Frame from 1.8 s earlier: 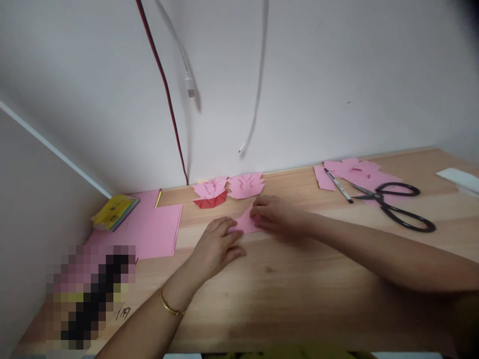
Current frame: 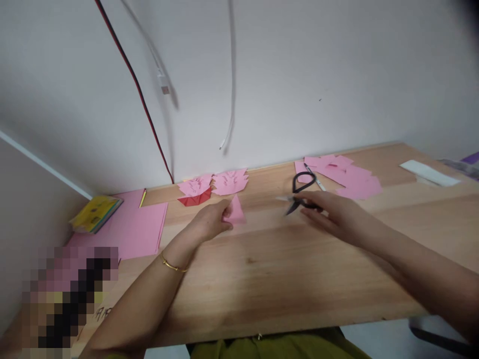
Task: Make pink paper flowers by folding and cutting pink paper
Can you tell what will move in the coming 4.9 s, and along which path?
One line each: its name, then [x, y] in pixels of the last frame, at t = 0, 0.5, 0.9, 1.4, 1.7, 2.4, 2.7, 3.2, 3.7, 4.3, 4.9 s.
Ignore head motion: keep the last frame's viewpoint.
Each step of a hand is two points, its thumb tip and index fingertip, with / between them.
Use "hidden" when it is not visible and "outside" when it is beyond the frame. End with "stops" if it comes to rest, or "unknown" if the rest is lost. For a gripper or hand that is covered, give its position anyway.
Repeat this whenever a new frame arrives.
folded pink paper triangle: [235, 211] [234, 214] [235, 213] [235, 216] [233, 221] [233, 221] [233, 221] stops
black-handled scissors: [301, 197] [258, 206] [260, 201] [251, 212] [253, 213] [249, 218] [248, 220] [246, 221] [241, 224] [239, 226] [236, 230]
left hand: [229, 226]/[230, 214] [231, 213]/[227, 221] [232, 215]/[225, 223] [231, 217]/[241, 210] [232, 220]/[239, 220] [229, 224]/[238, 219] [229, 225]/[238, 219] [229, 227]/[237, 219] [230, 227]/[237, 218] [230, 228]/[236, 218] [230, 228]/[229, 220]
right hand: [305, 209]/[294, 199] [264, 217]/[256, 211] [267, 212]/[260, 206] [260, 223]/[253, 219] [262, 225]/[255, 220] [257, 231]/[253, 226] [256, 233]/[252, 229] [254, 235]/[251, 231] [251, 238]/[248, 234] [248, 241]/[245, 237] [245, 244]/[242, 241]

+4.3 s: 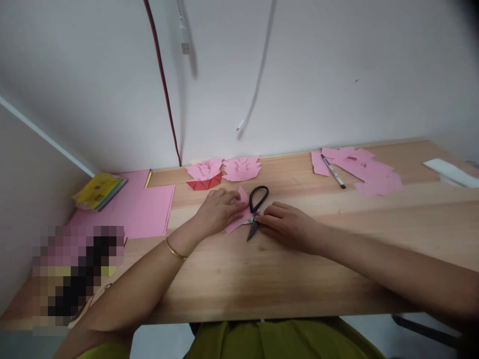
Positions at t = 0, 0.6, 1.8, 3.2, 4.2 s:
folded pink paper triangle: [241, 209] [241, 209] [242, 208] [264, 217] [243, 206]
black-handled scissors: [256, 212] [254, 216] [264, 228] [402, 201] [402, 201]
left hand: [242, 214]/[247, 205] [241, 214]/[240, 207] [240, 214]/[240, 203] [260, 219]/[268, 200] [237, 199]/[236, 195]
right hand: [262, 229]/[258, 224] [259, 232]/[254, 228] [275, 242]/[266, 236] [284, 217]/[278, 210] [308, 178]/[300, 170]

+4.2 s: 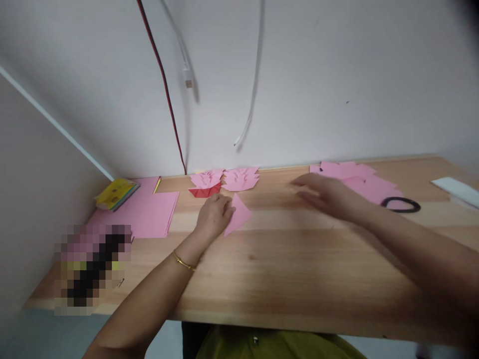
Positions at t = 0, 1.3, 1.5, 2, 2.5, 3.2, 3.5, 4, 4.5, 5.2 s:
folded pink paper triangle: [238, 214] [248, 227] [238, 202] [232, 196] [230, 201] [232, 196] [231, 196] [232, 198] [234, 192] [236, 193]
left hand: [233, 207]/[232, 203] [226, 190]/[228, 200] [221, 182]/[233, 194] [229, 194]/[227, 197] [228, 193]/[228, 194] [233, 195]/[233, 202] [231, 194]/[232, 201] [235, 201]/[237, 199] [231, 195]/[227, 188] [229, 193]/[230, 193]
right hand: [300, 192]/[294, 183] [252, 216]/[258, 224] [241, 186]/[245, 191] [236, 194]/[238, 196] [241, 196]/[239, 198] [247, 196]/[240, 197] [242, 200]/[237, 195] [237, 197]/[240, 201] [240, 190]/[248, 199] [240, 191]/[246, 199]

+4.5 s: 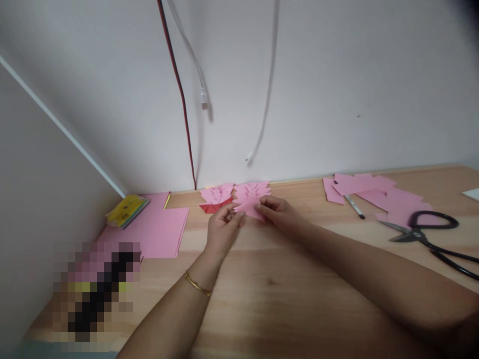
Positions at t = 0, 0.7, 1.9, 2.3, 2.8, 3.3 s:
folded pink paper triangle: [249, 208] [251, 209] [253, 210] [252, 217] [251, 217] [250, 221]
left hand: [246, 212]/[241, 204] [244, 210]/[244, 209] [244, 210]/[243, 218] [248, 215]/[250, 216] [247, 216]/[247, 219] [247, 217]/[247, 223]
right hand: [256, 206]/[264, 216] [256, 207]/[262, 215] [260, 201]/[265, 213] [257, 210]/[256, 215] [254, 214]/[253, 217] [250, 220]/[259, 226]

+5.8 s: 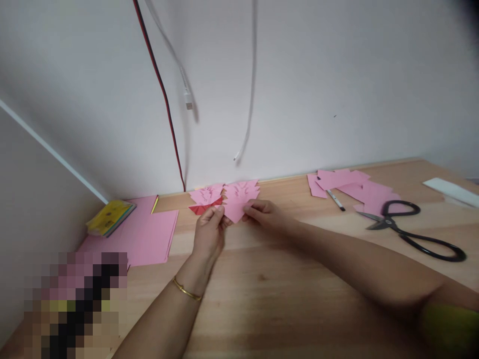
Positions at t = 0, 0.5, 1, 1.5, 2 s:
folded pink paper triangle: [234, 208] [232, 210] [230, 213] [231, 219] [243, 213]
left hand: [225, 206]/[225, 214] [217, 203]/[223, 202] [236, 214]/[233, 210] [237, 219]/[233, 219] [244, 229]/[247, 219]
right hand: [242, 209]/[245, 220] [245, 205]/[244, 223] [243, 210]/[243, 212] [245, 209]/[243, 203] [244, 210]/[246, 214]

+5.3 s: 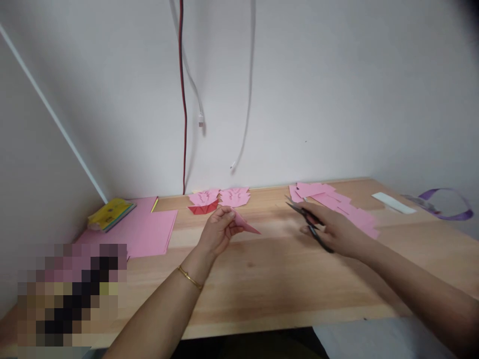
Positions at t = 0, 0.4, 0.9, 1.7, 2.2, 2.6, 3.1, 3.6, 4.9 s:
folded pink paper triangle: [244, 224] [243, 223] [246, 228] [246, 227] [236, 214] [235, 211] stops
black-handled scissors: [310, 221] [258, 222] [257, 226] [257, 226] [300, 217] [330, 210] [344, 216] stops
left hand: [236, 213]/[231, 214] [234, 211]/[231, 213] [237, 214]/[236, 215] [238, 215]/[235, 217] [228, 208]/[223, 209] [227, 208]/[221, 210] [228, 208]/[222, 209] [239, 216]/[236, 220] [235, 207]/[230, 212]
right hand: [300, 226]/[294, 209] [254, 229]/[249, 218] stops

